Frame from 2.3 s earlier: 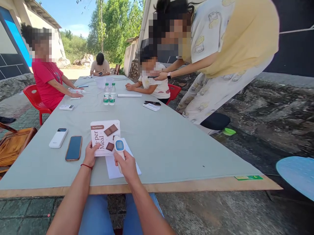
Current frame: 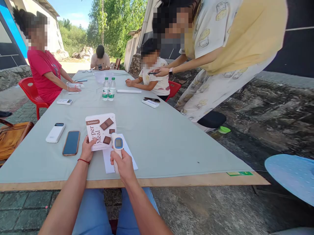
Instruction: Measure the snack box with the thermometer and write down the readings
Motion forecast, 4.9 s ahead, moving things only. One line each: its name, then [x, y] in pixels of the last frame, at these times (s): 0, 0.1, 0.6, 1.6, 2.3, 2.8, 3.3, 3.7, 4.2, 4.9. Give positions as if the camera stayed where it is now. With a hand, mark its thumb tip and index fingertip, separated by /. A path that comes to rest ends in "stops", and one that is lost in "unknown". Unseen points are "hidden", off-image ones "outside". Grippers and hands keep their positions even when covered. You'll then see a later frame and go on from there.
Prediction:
white chocolate snack box: [101, 131] [102, 132] [103, 132] [103, 132] [102, 129] [107, 122] [108, 121] stops
white and blue infrared thermometer: [118, 146] [117, 146] [115, 145] [115, 147] [124, 155] [140, 147] [146, 146] [150, 151] stops
black pen: [124, 146] [124, 146] [124, 146] [124, 146] [124, 146] [124, 146] [124, 146] [124, 148] [123, 146] [122, 170]
left hand: [97, 138]/[94, 134] [97, 138]/[95, 135] [98, 138]/[95, 135] [98, 138]/[95, 135] [98, 137]/[92, 132] [103, 129]/[98, 122] [101, 133]/[95, 127] [114, 160]/[108, 146] [116, 176]/[112, 150] [118, 172]/[115, 156]
right hand: [111, 151]/[112, 155] [111, 150]/[112, 154] [109, 149]/[111, 155] [109, 152]/[111, 156] [113, 163]/[115, 166] [133, 154]/[131, 152] [145, 151]/[148, 148] [128, 157]/[130, 158] [131, 155]/[131, 158] [125, 166]/[126, 166]

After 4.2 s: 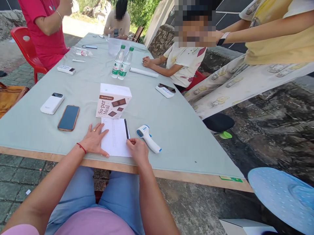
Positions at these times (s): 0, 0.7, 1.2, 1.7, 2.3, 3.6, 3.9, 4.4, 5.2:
black pen: [127, 130] [133, 156] [130, 153] [130, 152] [130, 152] [132, 151] stops
left hand: [108, 156]/[109, 131] [111, 153]/[111, 138] [109, 152]/[111, 136] stops
right hand: [128, 140]/[127, 143] [120, 149]/[120, 149] [117, 149]/[117, 150] [117, 149]/[117, 151] [116, 149]/[116, 151] [118, 149]/[117, 151] stops

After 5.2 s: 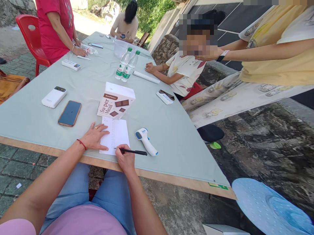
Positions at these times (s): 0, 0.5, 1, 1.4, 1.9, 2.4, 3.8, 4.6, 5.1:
white chocolate snack box: [116, 101] [116, 101] [115, 100] [112, 97] [109, 108] [113, 112] [114, 112] [114, 112] [109, 107]
white and blue infrared thermometer: [146, 141] [146, 141] [144, 135] [148, 134] [130, 127] [126, 122] [126, 121] [126, 122] [139, 128]
black pen: [131, 151] [135, 133] [137, 129] stops
left hand: [107, 150]/[109, 134] [107, 141]/[106, 131] [105, 113]/[100, 100] [104, 107]/[97, 100] [100, 114]/[96, 110] [102, 116]/[98, 112] [104, 118]/[101, 114] [104, 118]/[101, 114] [101, 114]/[96, 110]
right hand: [118, 148]/[117, 149] [123, 142]/[124, 140] [138, 139]/[146, 135] [141, 137]/[142, 138] [117, 132]/[115, 137] [113, 125]/[113, 128] [114, 124]/[113, 127] [114, 126]/[113, 131] [124, 132]/[122, 138]

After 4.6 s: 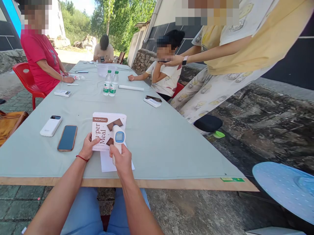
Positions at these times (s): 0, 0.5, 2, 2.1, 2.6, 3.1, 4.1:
white chocolate snack box: [108, 131] [103, 127] [105, 127] [105, 127] [94, 121] stops
white and blue infrared thermometer: [118, 140] [130, 143] [137, 147] [137, 143] [146, 144] [149, 151] [149, 151]
black pen: [125, 148] [125, 148] [125, 148] [125, 148] [125, 148] [124, 148] [142, 178]
left hand: [100, 138]/[98, 133] [97, 135]/[93, 131] [97, 136]/[92, 129] [97, 135]/[91, 128] [92, 130]/[85, 125] [89, 133]/[84, 128] [118, 189]/[115, 171]
right hand: [111, 144]/[111, 149] [121, 149]/[121, 155] [125, 152]/[123, 152] [129, 149]/[130, 145] [147, 150]/[149, 145] [125, 156]/[125, 156] [121, 164]/[119, 161]

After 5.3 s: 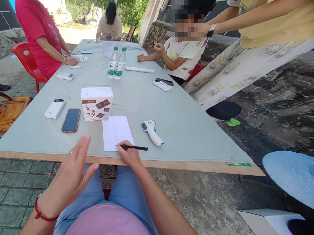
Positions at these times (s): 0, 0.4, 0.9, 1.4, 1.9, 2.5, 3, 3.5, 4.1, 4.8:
left hand: [97, 168]/[97, 154] [86, 163]/[76, 136] [99, 153]/[101, 150] [111, 155]/[113, 156] stops

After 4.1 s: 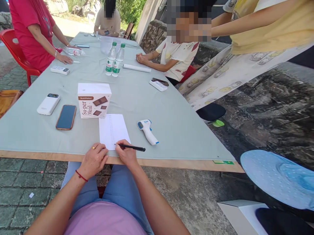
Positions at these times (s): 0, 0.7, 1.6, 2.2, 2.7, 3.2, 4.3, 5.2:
white chocolate snack box: [94, 101] [94, 101] [94, 101] [94, 101] [92, 100] [94, 100] [103, 108] [99, 106]
white and blue infrared thermometer: [148, 132] [148, 132] [148, 132] [148, 132] [148, 132] [144, 125] [114, 120] [107, 120]
black pen: [130, 147] [132, 146] [132, 146] [133, 126] [132, 128] [129, 132] stops
right hand: [118, 145]/[117, 147] [119, 143]/[117, 145] [119, 145]/[117, 147] [128, 134]/[127, 133] [133, 137]/[131, 133] [138, 132]/[146, 128] [106, 130]/[104, 130] [100, 128]/[101, 130]

